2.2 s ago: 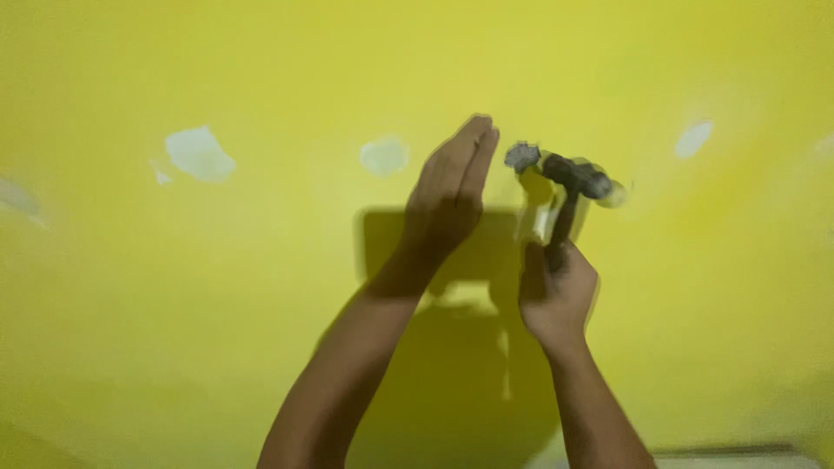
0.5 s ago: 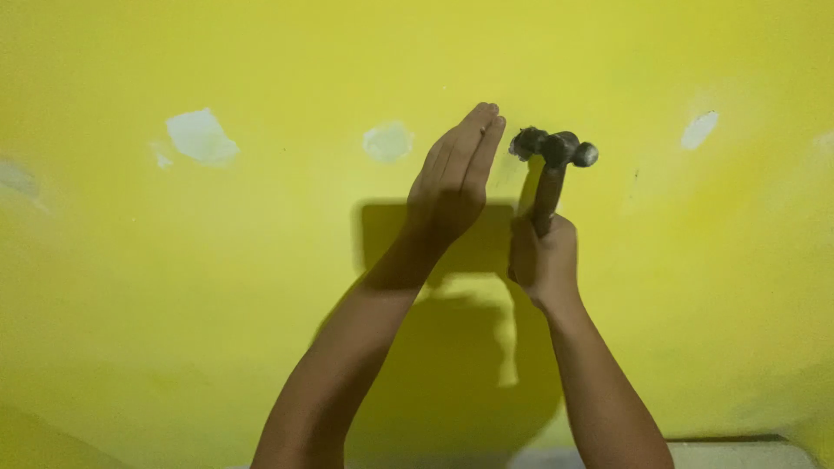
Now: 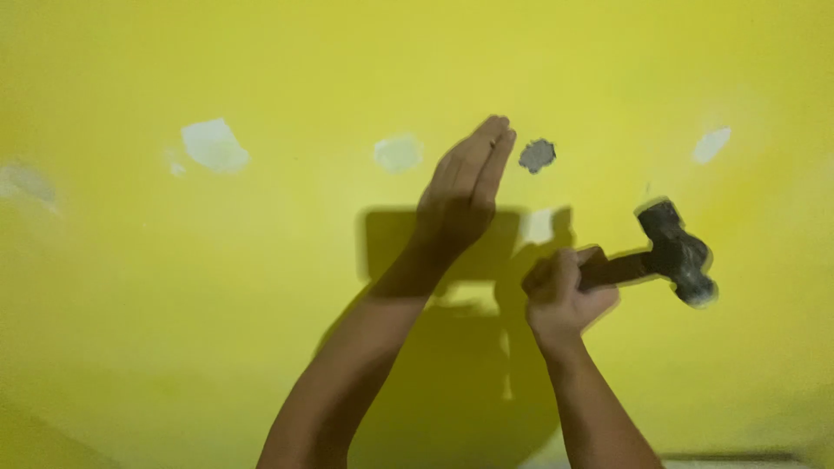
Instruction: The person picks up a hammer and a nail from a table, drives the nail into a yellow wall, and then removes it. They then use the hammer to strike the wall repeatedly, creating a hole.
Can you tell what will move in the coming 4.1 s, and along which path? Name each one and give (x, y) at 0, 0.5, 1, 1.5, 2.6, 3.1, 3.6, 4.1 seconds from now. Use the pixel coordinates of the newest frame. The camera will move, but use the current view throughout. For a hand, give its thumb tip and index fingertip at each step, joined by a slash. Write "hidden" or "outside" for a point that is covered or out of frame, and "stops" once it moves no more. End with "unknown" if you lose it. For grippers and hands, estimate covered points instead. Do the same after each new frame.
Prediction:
ball-peen hammer with wooden handle: (639, 264) (599, 208) (547, 195) (601, 221) (625, 258) (590, 212) (533, 189) (519, 197)
small metal nail: (494, 145) (487, 148) (480, 138) (482, 145) (474, 143) (472, 143) (467, 136) hidden
left hand: (486, 158)/(506, 126) (486, 161)/(504, 128) (474, 156)/(496, 130) (479, 161)/(497, 131) (475, 149)/(488, 123) (474, 150)/(487, 120) (459, 149)/(477, 122) (453, 156)/(467, 131)
right hand: (563, 246)/(562, 276) (543, 250)/(550, 265) (525, 237)/(537, 256) (551, 235)/(549, 258) (561, 233)/(552, 271) (541, 236)/(539, 260) (523, 232)/(530, 250) (498, 228)/(508, 256)

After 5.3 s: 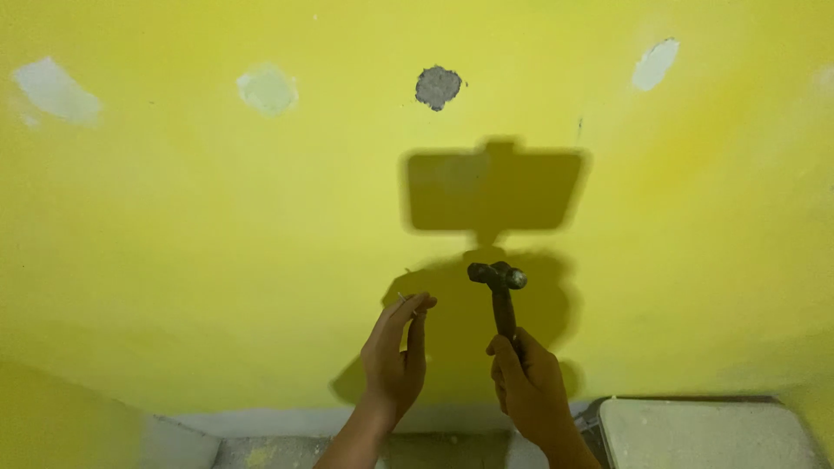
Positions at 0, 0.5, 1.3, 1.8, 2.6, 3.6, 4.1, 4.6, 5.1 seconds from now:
ball-peen hammer with wooden handle: (502, 305) (574, 347) (616, 463) outside outside (828, 453) outside outside outside
small metal nail: (401, 297) (458, 333) (526, 393) (579, 433) (685, 468) (743, 367) (767, 350) outside hidden
left hand: (418, 315)/(421, 299) (461, 333)/(467, 319) (534, 400)/(550, 388) (567, 454)/(587, 449) outside (741, 389)/(752, 385) (767, 370)/(781, 362) outside outside
right hand: (498, 340)/(491, 354) (573, 379)/(547, 387) outside outside outside outside/(765, 459) outside/(792, 411) outside outside

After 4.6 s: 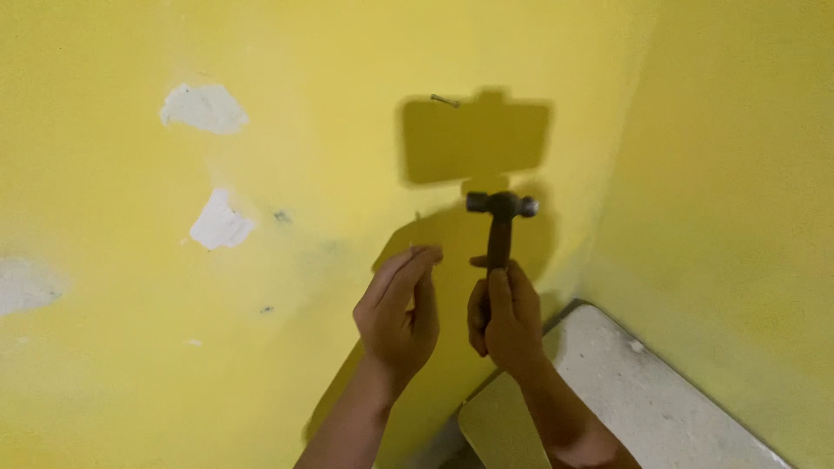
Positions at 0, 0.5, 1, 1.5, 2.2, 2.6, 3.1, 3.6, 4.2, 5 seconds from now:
ball-peen hammer with wooden handle: (500, 237) (508, 195) (498, 187) (495, 184) (508, 164) (514, 176) (601, 221) (548, 201) (497, 181) (566, 192)
small metal nail: (444, 100) (447, 115) (449, 129) (426, 163) (423, 149) (431, 153) (434, 178) (416, 187) (403, 183) (418, 161)
left hand: (424, 262)/(430, 249) (457, 146)/(443, 114) (466, 147)/(467, 130) (438, 166)/(453, 148) (418, 178)/(440, 146) (440, 167)/(448, 142) (440, 162)/(447, 159) (425, 162)/(434, 157) (416, 158)/(422, 157) (423, 146)/(435, 146)
right hand: (499, 269)/(473, 264) (505, 225)/(475, 226) (500, 218)/(474, 219) (496, 214)/(468, 213) (557, 209)/(524, 227) (523, 215)/(503, 231) (497, 215)/(487, 236) unknown

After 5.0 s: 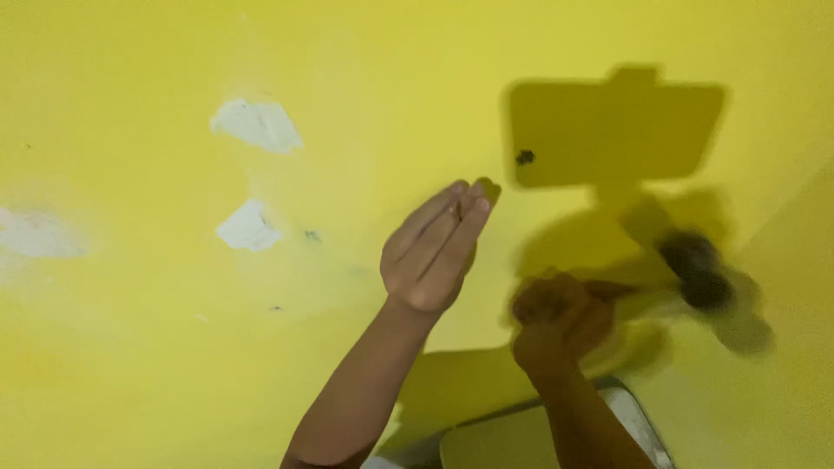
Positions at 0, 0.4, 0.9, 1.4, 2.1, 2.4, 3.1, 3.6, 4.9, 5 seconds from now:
ball-peen hammer with wooden handle: (648, 288) (540, 227) (655, 333) (621, 314) (726, 381) (734, 398) (553, 199) (744, 364) (617, 242) (589, 231)
small metal nail: (459, 210) (455, 198) (481, 218) (512, 248) (503, 235) (518, 225) (493, 181) (499, 211) (485, 189) (471, 202)
left hand: (471, 195)/(478, 202) (476, 185)/(476, 186) (495, 201)/(502, 204) (528, 229)/(533, 228) (512, 218)/(522, 215) (527, 209)/(536, 206) (511, 174)/(517, 169) (505, 192)/(518, 186) (497, 179)/(504, 174) (488, 185)/(499, 181)
right hand: (541, 290)/(537, 289) (542, 288)/(537, 287) (553, 270)/(544, 268) (579, 242)/(565, 242) (589, 235)/(573, 234) (593, 236)/(576, 236) (570, 232)/(557, 232) stops

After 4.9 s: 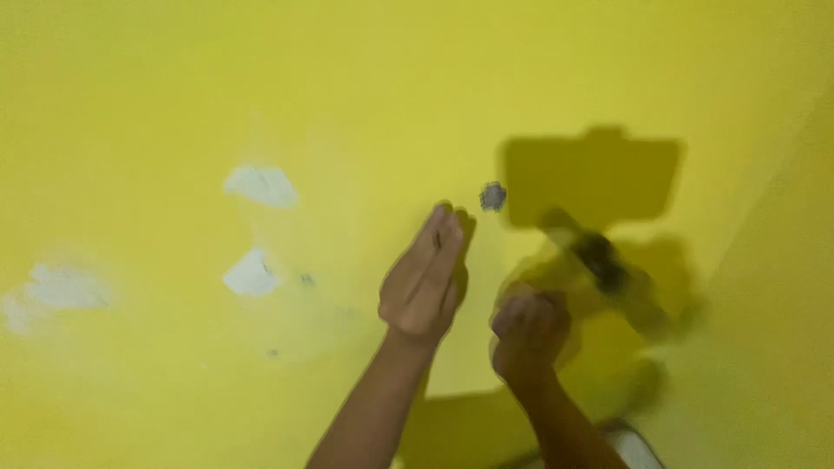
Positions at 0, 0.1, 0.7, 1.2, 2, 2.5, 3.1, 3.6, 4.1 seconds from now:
ball-peen hammer with wooden handle: (576, 287) (551, 276) (581, 295) (507, 258) (682, 375) (529, 243) (594, 274) (518, 236) (679, 359)
small metal nail: (438, 240) (426, 250) (427, 254) (430, 234) (437, 243) (438, 235) (445, 258) (450, 230) (445, 251)
left hand: (449, 232)/(450, 227) (442, 236)/(446, 233) (442, 240)/(448, 235) (436, 228)/(443, 222) (444, 228)/(451, 225) (447, 228)/(450, 225) (461, 241)/(466, 236) (461, 224)/(467, 219) (449, 237)/(459, 230)

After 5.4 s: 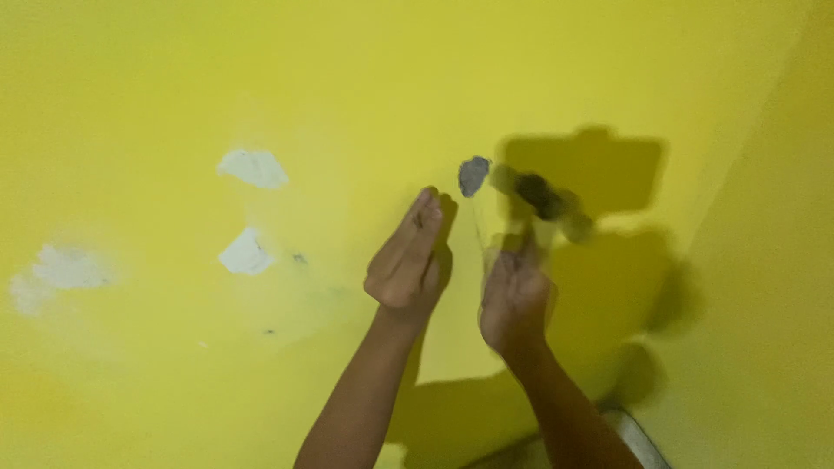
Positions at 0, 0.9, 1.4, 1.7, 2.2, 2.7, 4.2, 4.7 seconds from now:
ball-peen hammer with wooden handle: (529, 229) (518, 317) (524, 352) (525, 385) (504, 431) outside outside outside
small metal nail: (418, 220) (446, 300) (461, 344) (467, 368) (438, 389) (429, 416) outside outside
left hand: (428, 217)/(433, 207) (451, 304)/(460, 295) (465, 355)/(472, 337) (473, 391)/(480, 369) (444, 410)/(448, 390) (426, 435)/(439, 417) outside outside
right hand: (502, 264)/(494, 277) (514, 343)/(498, 341) (517, 380)/(504, 372) (519, 415)/(508, 403) (496, 461)/(488, 453) outside outside outside

